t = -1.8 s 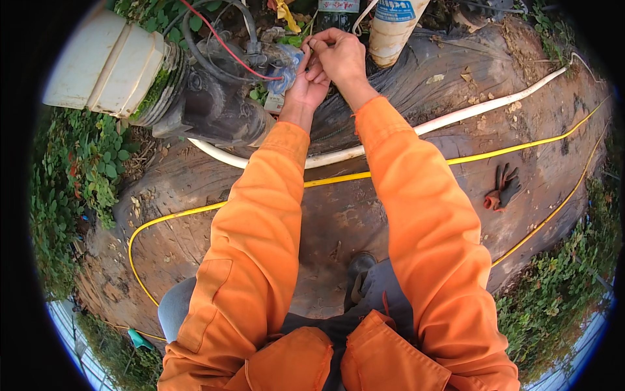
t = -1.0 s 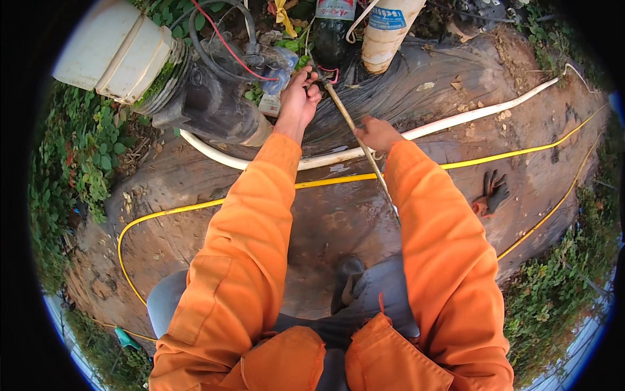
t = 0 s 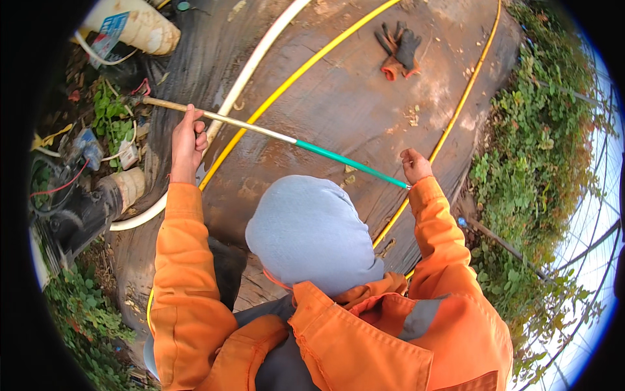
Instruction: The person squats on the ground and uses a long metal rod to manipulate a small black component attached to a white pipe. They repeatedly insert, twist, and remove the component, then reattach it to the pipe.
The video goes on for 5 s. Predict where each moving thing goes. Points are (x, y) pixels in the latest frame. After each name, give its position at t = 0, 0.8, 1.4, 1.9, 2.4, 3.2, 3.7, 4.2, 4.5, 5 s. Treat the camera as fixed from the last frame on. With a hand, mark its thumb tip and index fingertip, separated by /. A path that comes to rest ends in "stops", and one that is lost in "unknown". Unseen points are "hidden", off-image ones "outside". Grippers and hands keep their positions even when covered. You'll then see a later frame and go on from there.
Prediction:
long metal spray wand with green grip: (278, 136) (262, 117) (254, 113) (250, 114) (251, 115) (252, 116) (252, 114) stops
left hand: (189, 105)/(201, 113) (225, 97)/(231, 106) (221, 98)/(233, 111) (222, 100)/(229, 110) (221, 102)/(229, 110) (221, 101)/(228, 111) (219, 100)/(231, 112) (221, 99)/(232, 110) stops
right hand: (403, 158)/(402, 156) (420, 189)/(420, 187) (421, 186)/(420, 185) (419, 187)/(417, 185) (421, 186)/(419, 184) (421, 186)/(419, 185) (422, 185)/(420, 184) (423, 186)/(421, 184) (421, 186)/(419, 185) (420, 179)/(418, 178)

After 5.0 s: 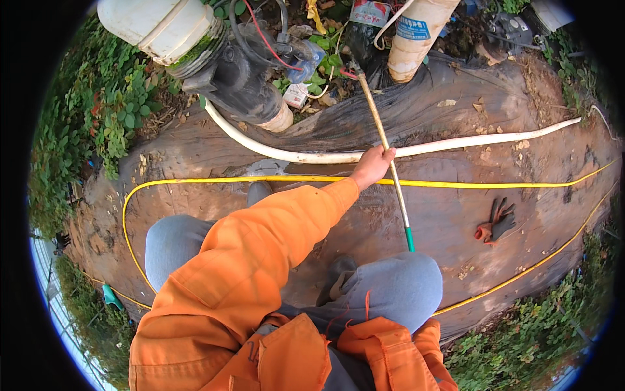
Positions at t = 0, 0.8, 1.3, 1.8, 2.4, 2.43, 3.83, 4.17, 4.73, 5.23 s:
long metal spray wand with green grip: (394, 175) (384, 164) (391, 167) (395, 169) (414, 164) (414, 164) (408, 161) (407, 160) stops
small black nozzle cap: hidden hidden (352, 58) (344, 73) hidden hidden (358, 50) (356, 51) (356, 51) (349, 52)
left hand: (394, 148)/(387, 160) (361, 105)/(370, 96) (343, 46)/(343, 38) (335, 51)/(344, 50) (358, 45)/(363, 42) (360, 46)/(363, 42) (364, 54)/(360, 44) (358, 57)/(360, 46) (358, 55)/(356, 46) (349, 54)/(347, 47)
right hand: (425, 314)/(424, 313) (384, 98)/(390, 94) (375, 132)/(387, 126) (376, 131)/(384, 132) (399, 131)/(409, 136) (400, 132)/(409, 136) (395, 144)/(407, 147) (393, 144)/(405, 148) stops

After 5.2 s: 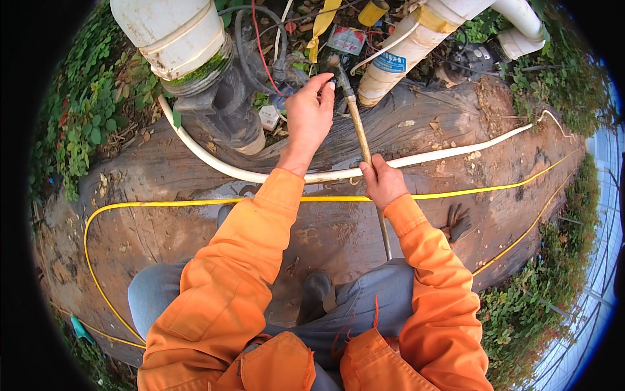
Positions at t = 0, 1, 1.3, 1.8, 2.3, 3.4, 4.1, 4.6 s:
long metal spray wand with green grip: (373, 180) (366, 172) (364, 172) (363, 172) (363, 176) (341, 84) (350, 81) (352, 79)
left hand: (332, 84)/(330, 76) (330, 86)/(331, 77) (325, 89)/(328, 80) (324, 90)/(325, 80) (320, 91)/(322, 81) (327, 81)/(329, 84) (332, 76)/(336, 81) (334, 83)/(333, 76)
right hand: (361, 166)/(369, 168) (337, 84)/(334, 95) (332, 84)/(330, 94) (329, 79)/(329, 91) (328, 92)/(323, 94) (331, 90)/(342, 90) (340, 87)/(351, 87) (345, 86)/(350, 85)

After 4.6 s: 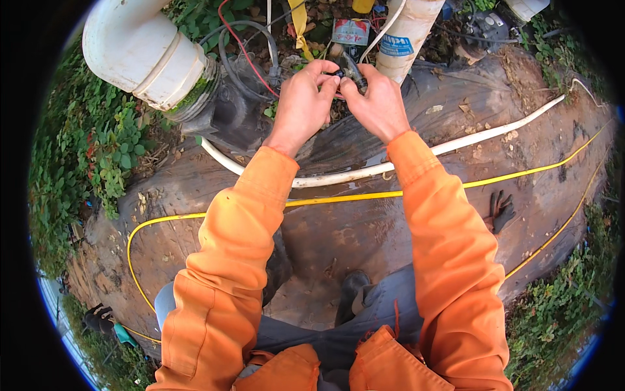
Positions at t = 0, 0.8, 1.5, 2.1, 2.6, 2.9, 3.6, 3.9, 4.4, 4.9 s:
long metal spray wand with green grip: (354, 71) (350, 70) (343, 73) (341, 73) (335, 59) (331, 58) (331, 67) (330, 66) (329, 69) (324, 67)
left hand: (337, 79)/(336, 71) (331, 79)/(336, 68) (328, 77)/(331, 75) (329, 77)/(332, 76) (322, 70)/(330, 78) (324, 70)/(330, 77) (307, 64)/(327, 82) (309, 65)/(323, 81) (312, 66)/(323, 82) (305, 66)/(320, 86)
right hand: (347, 80)/(355, 78) (342, 78)/(353, 79) (332, 84)/(349, 82) (332, 82)/(347, 83) (337, 71)/(345, 84) (337, 71)/(340, 86) (319, 73)/(340, 85) (318, 74)/(340, 87) (318, 76)/(338, 88) (317, 76)/(333, 86)

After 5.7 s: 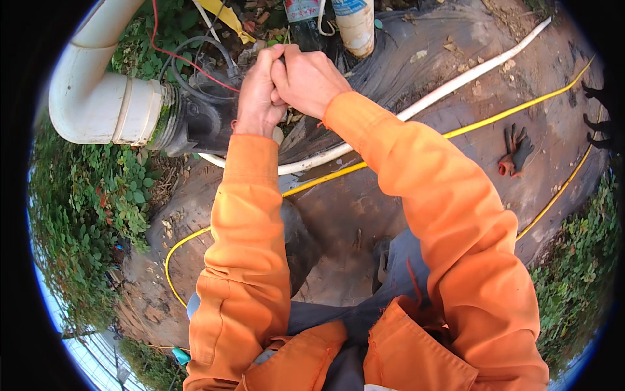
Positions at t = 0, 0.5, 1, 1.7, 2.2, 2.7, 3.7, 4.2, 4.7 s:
long metal spray wand with green grip: hidden hidden (296, 44) (312, 23) (300, 30) (295, 33) stops
left hand: (274, 43)/(286, 58) (272, 44)/(295, 48) (263, 49)/(299, 49) (300, 51)/(299, 34) (298, 50)/(282, 30) (289, 48)/(279, 39) (286, 56)/(278, 48) (285, 60)/(287, 39) (270, 43)/(291, 52)
right hand: (276, 63)/(292, 60) (279, 61)/(292, 53) (290, 63)/(306, 56) (314, 42)/(315, 32) (313, 38)/(309, 44) (302, 41)/(304, 45) (294, 50)/(303, 44) (276, 47)/(312, 47) (281, 50)/(312, 48)

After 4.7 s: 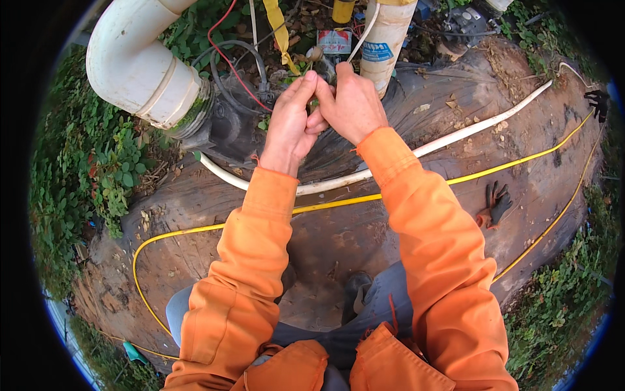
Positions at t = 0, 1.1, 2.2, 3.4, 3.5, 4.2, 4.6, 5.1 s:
left hand: (307, 72)/(323, 86) (303, 82)/(306, 79) (306, 71)/(310, 81) (319, 81)/(309, 71) (318, 81)/(309, 70) (302, 80)/(301, 66) (314, 85)/(306, 76) (313, 80)/(308, 70)
right hand: (314, 81)/(339, 86) (311, 89)/(333, 85) (320, 73)/(328, 81) (328, 71)/(330, 79) (327, 71)/(330, 79) (326, 68)/(331, 77) (323, 69)/(329, 79) (318, 73)/(323, 81)

